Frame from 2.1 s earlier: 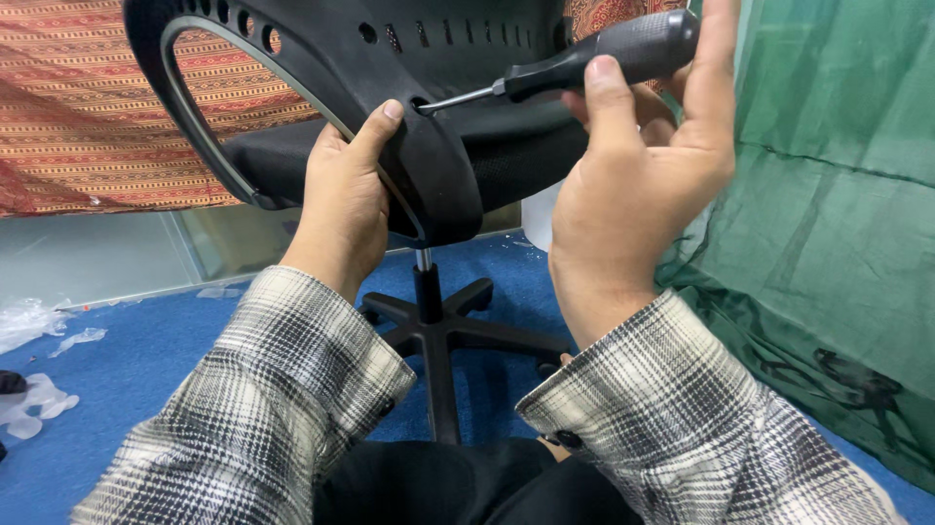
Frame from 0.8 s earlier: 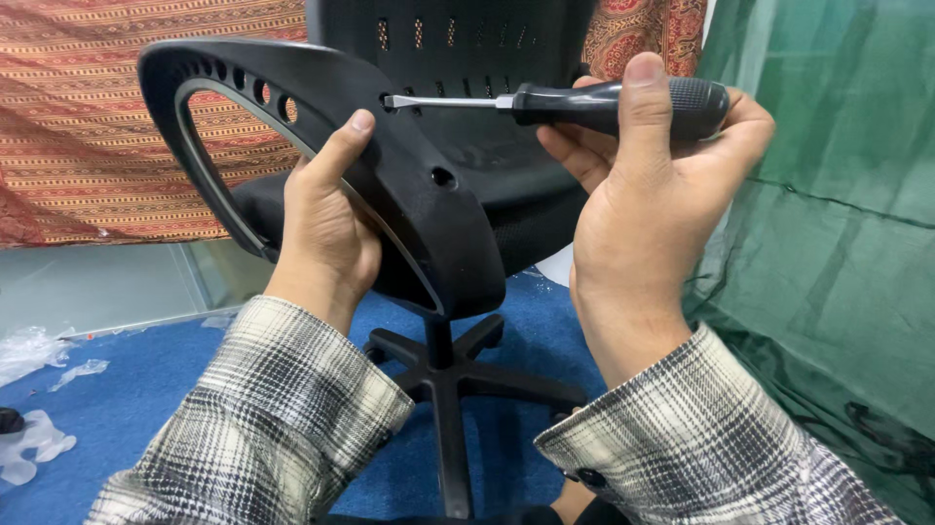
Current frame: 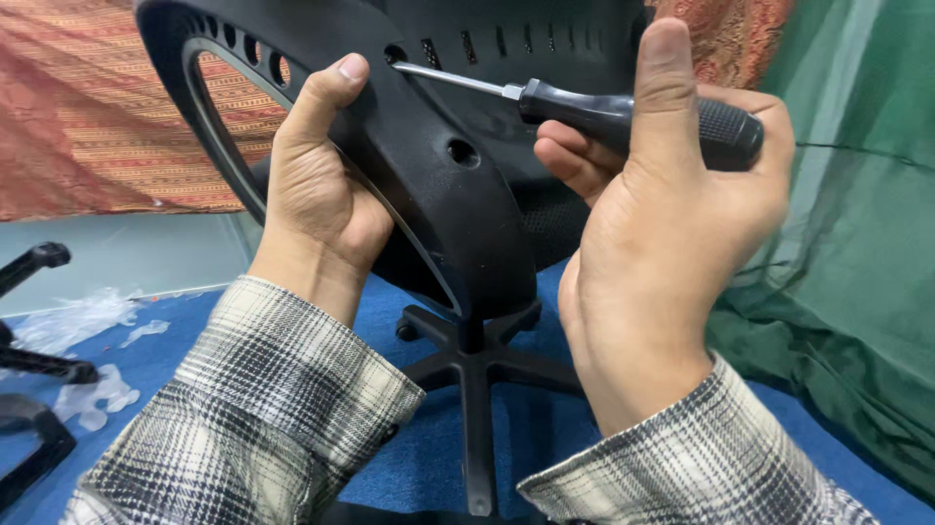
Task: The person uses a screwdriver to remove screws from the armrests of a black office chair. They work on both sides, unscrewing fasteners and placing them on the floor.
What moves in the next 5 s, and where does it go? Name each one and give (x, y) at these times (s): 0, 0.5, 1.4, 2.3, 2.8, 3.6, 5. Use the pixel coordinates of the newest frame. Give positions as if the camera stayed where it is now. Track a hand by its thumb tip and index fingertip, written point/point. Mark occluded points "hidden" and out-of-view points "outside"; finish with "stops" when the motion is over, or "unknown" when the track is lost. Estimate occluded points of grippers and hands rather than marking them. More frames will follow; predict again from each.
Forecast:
black-handled flathead screwdriver: (577, 111) (593, 85) (569, 102) (535, 74) (556, 88) (513, 146) (526, 122)
left hand: (351, 64)/(385, 56) (360, 71)/(393, 60) (354, 61)/(393, 47) (303, 47)/(356, 42) (331, 60)/(367, 43) (343, 65)/(394, 59) (338, 68)/(381, 65)
right hand: (680, 32)/(682, 86) (694, 50)/(651, 61) (675, 2)/(686, 101) (595, 27)/(553, 36) (739, 31)/(627, 75) (546, 119)/(493, 181) (591, 93)/(581, 129)

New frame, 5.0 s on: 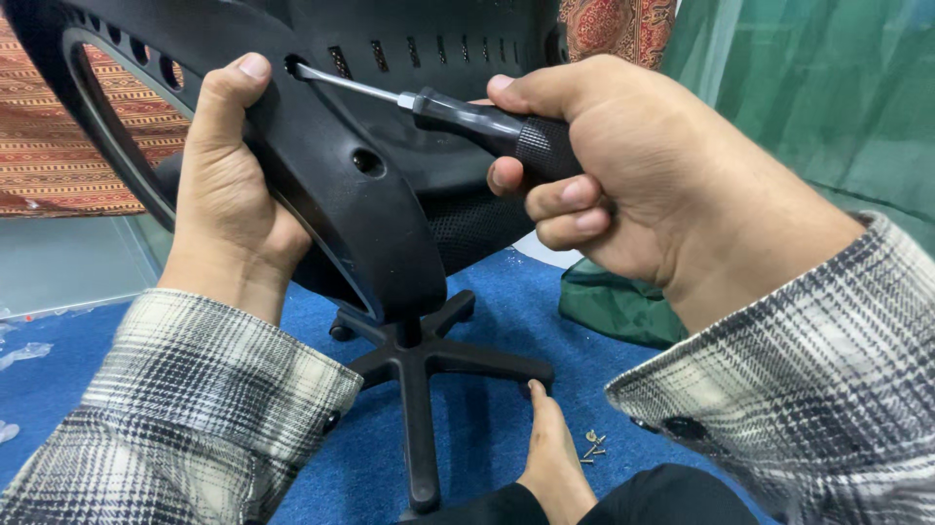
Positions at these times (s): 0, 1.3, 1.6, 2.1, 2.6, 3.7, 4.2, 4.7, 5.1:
black-handled flathead screwdriver: (453, 117) (456, 125) (458, 117) (437, 100) (443, 96) (410, 71) (447, 70) (446, 73) (438, 97)
left hand: (254, 60)/(301, 59) (258, 58)/(303, 58) (257, 60)/(303, 66) (262, 73)/(306, 81) (273, 78)/(310, 79) (271, 72)/(311, 74) (272, 76)/(308, 74) (266, 71)/(311, 73) (267, 70)/(302, 72)
right hand: (511, 89)/(504, 123) (499, 101)/(497, 140) (506, 92)/(510, 139) (448, 69)/(454, 117) (463, 70)/(456, 92) (421, 67)/(422, 30) (499, 26)/(428, 32) (473, 36)/(464, 37) (481, 91)/(458, 96)

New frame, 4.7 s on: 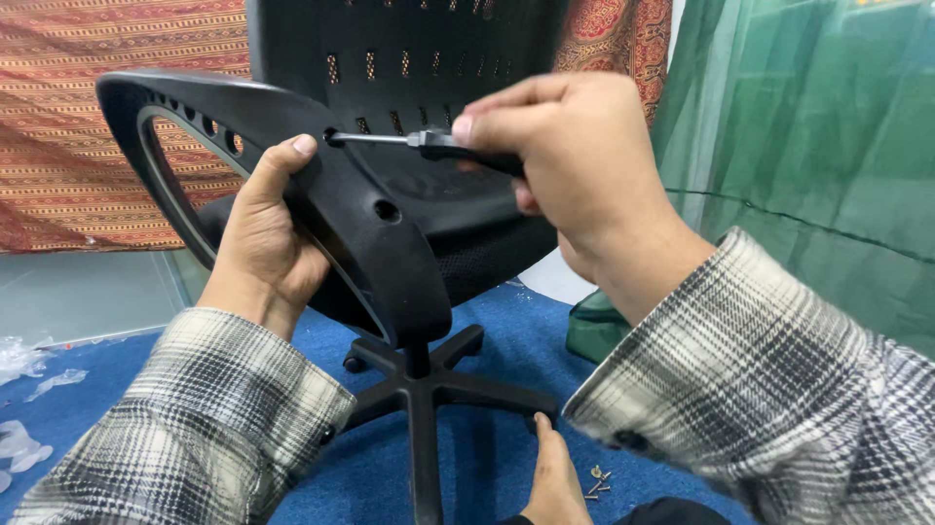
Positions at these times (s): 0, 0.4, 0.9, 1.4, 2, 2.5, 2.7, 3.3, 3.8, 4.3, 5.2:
black-handled flathead screwdriver: (446, 144) (441, 159) (452, 146) (442, 144) (441, 154) (453, 126) (445, 152) (450, 138) (451, 121) (443, 122) (435, 108)
right hand: (466, 120)/(460, 117) (474, 155)/(457, 156) (500, 108)/(471, 135) (469, 110)/(444, 119) (485, 126)/(449, 135) (517, 74)/(500, 93) (498, 94)/(502, 120) (470, 109)/(501, 91) (470, 98)/(486, 90) (484, 92)/(497, 88) (443, 117)/(489, 58)

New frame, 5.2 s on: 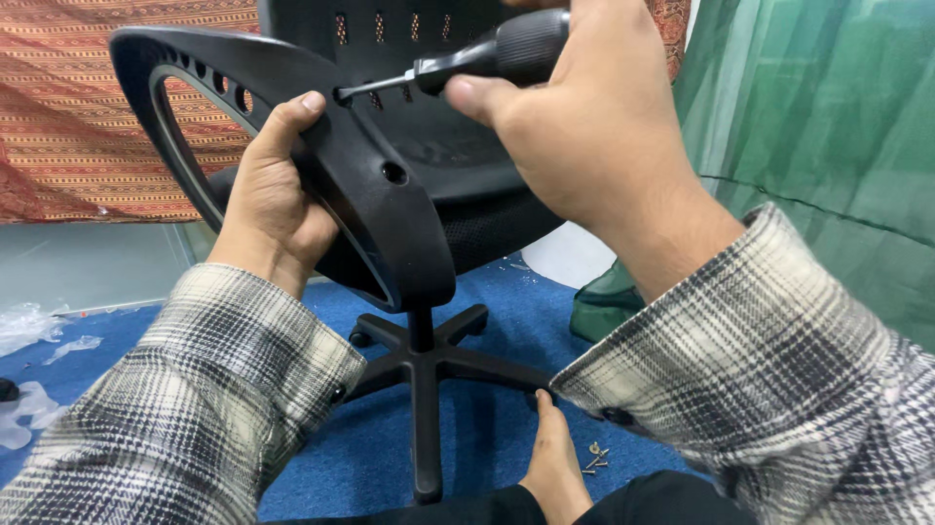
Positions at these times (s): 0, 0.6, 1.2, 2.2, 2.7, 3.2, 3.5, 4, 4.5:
black-handled flathead screwdriver: (456, 67) (470, 78) (467, 73) (463, 59) (450, 86) (475, 106) (462, 95) (452, 70) (447, 105)
right hand: (464, 77)/(514, 14) (508, 53)/(527, 38) (475, 79)/(499, 34) (501, 16)/(501, 70) (488, 79)/(497, 75) (523, 66)/(518, 83) (493, 73)/(502, 69) (455, 65)/(506, 64) (477, 74)/(511, 68)

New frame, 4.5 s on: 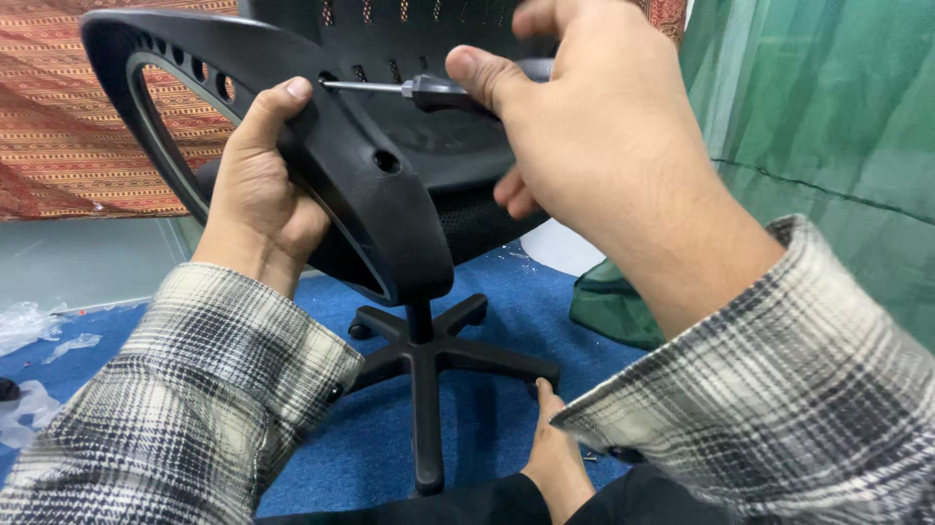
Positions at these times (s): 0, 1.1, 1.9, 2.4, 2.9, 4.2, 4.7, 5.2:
black-handled flathead screwdriver: (441, 93) (458, 67) (459, 76) (448, 73) hidden (463, 58) (459, 52) (459, 79)
right hand: (471, 60)/(508, 53) (486, 45)/(508, 56) (479, 68)/(506, 74) (484, 59)/(490, 78) unknown

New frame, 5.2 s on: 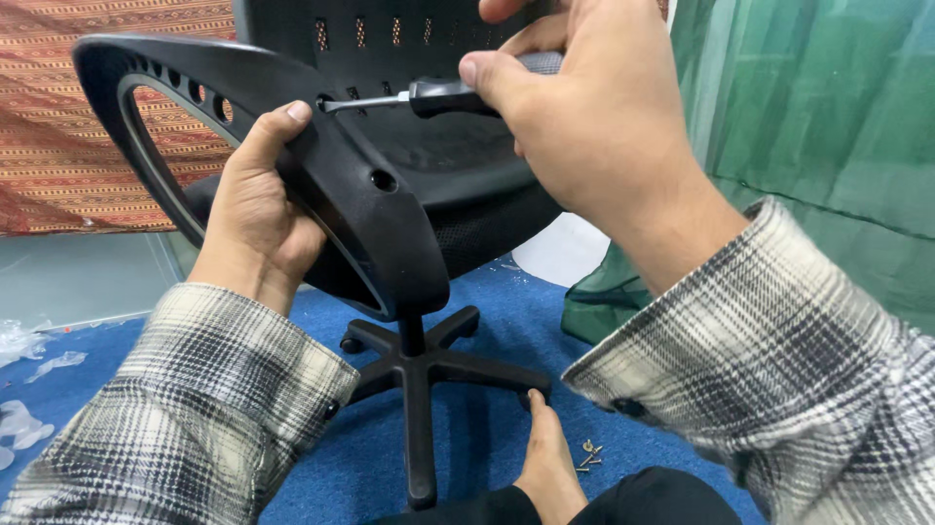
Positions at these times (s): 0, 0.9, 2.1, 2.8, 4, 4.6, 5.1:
black-handled flathead screwdriver: (444, 96) (452, 116) (453, 91) (432, 126) (464, 79) (455, 96) (463, 92)
right hand: (471, 63)/(496, 19) (488, 80)/(506, 37) (494, 34)/(502, 51) (420, 148)/(456, 62) (495, 53)/(496, 28) (512, 84)/(519, 55) (503, 79)/(516, 58)

